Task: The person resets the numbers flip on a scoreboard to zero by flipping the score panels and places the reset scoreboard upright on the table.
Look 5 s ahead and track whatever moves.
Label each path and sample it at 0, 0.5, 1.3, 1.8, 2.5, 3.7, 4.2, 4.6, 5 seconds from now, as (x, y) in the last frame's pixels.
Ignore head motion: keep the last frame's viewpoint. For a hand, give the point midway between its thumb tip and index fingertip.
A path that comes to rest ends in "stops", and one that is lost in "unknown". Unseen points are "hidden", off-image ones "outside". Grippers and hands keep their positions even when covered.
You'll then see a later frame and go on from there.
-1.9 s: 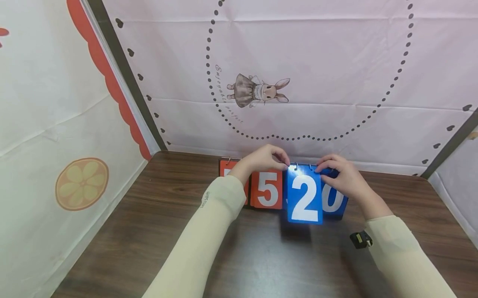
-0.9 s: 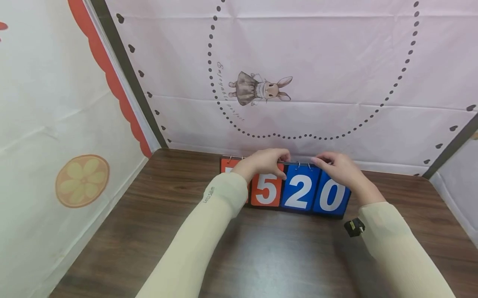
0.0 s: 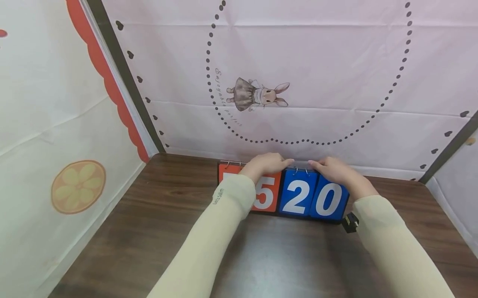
blue number 1 card: hidden hidden hidden hidden (299, 165) (304, 144) (305, 143) (309, 147) (312, 162)
left hand: (279, 163) (277, 164) (279, 163) (282, 166) (283, 164) (279, 151) (279, 156) (280, 164) (278, 170)
right hand: (299, 165) (300, 164) (301, 162) (299, 167) (299, 165) (306, 154) (303, 171) (305, 169) (307, 172)

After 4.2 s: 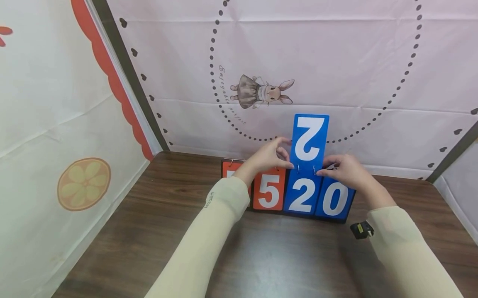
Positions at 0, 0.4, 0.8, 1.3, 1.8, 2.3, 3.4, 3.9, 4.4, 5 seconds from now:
blue number 1 card: (309, 141) (313, 145) (317, 161) (312, 197) (306, 194) stops
blue number 0 card: hidden hidden hidden hidden hidden hidden hidden hidden (307, 164) (309, 145)
left hand: (283, 155) (284, 162) (282, 168) (281, 169) (283, 166) (285, 166) (285, 165) (286, 167) (287, 164) (283, 149)
right hand: (307, 169) (310, 167) (312, 170) (311, 171) (309, 170) (307, 170) (308, 163) (308, 163) (309, 162) (312, 154)

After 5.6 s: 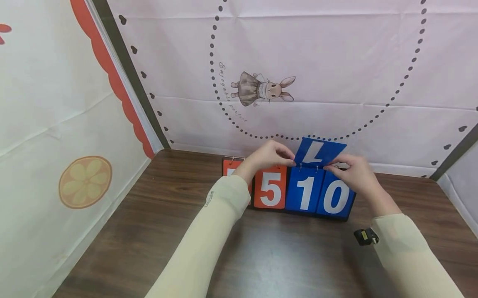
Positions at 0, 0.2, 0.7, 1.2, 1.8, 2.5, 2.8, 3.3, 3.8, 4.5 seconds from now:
blue number 0 card: (318, 152) (319, 160) (305, 191) (306, 195) stops
left hand: (284, 162) (284, 164) (286, 167) (285, 149) (255, 158) (252, 156) (253, 154) (255, 155) (257, 160) (253, 150)
right hand: (315, 166) (315, 167) (312, 167) (309, 171) (302, 154) (279, 160) (280, 158) (279, 158) (277, 161) (281, 153)

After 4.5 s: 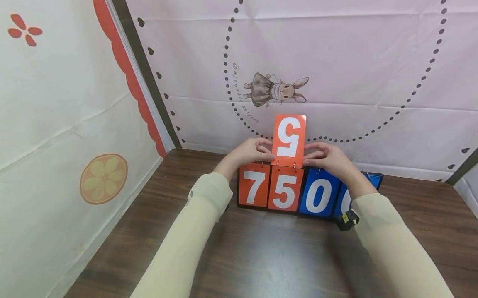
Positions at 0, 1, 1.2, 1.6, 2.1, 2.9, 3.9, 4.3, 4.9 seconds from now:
red number 4 card: (289, 139) (294, 164) (294, 161) (297, 159) (297, 153) (289, 194) (284, 194) stops
left hand: (265, 150) (263, 161) (265, 158) (266, 162) (264, 162) (266, 170) (268, 165) (266, 156) (268, 164)
right hand: (293, 154) (296, 162) (296, 159) (298, 155) (293, 159) (287, 168) (292, 167) (287, 157) (287, 162)

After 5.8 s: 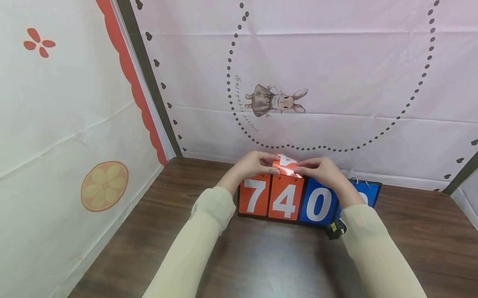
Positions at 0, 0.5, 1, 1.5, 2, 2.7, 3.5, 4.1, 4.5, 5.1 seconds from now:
red number 3 card: (288, 165) (293, 147) (292, 151) (294, 159) (293, 170) (291, 190) (286, 204) (285, 198) stops
left hand: (270, 165) (266, 163) (265, 173) (267, 175) (267, 176) (264, 173) (267, 174) (266, 174) (265, 167) (267, 172)
right hand: (286, 166) (294, 158) (290, 169) (285, 174) (287, 177) (284, 181) (286, 182) (287, 179) (290, 168) (288, 174)

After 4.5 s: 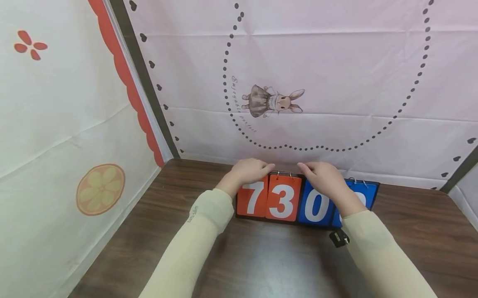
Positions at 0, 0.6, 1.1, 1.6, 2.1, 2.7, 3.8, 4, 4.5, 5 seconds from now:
red number 1 card: hidden hidden hidden (285, 172) (286, 152) (289, 152) (290, 165) (290, 166) (289, 184) (288, 204)
left hand: (263, 167) (264, 172) (265, 174) (265, 169) (264, 169) (263, 173) (264, 177) (267, 178) (265, 176) (262, 176)

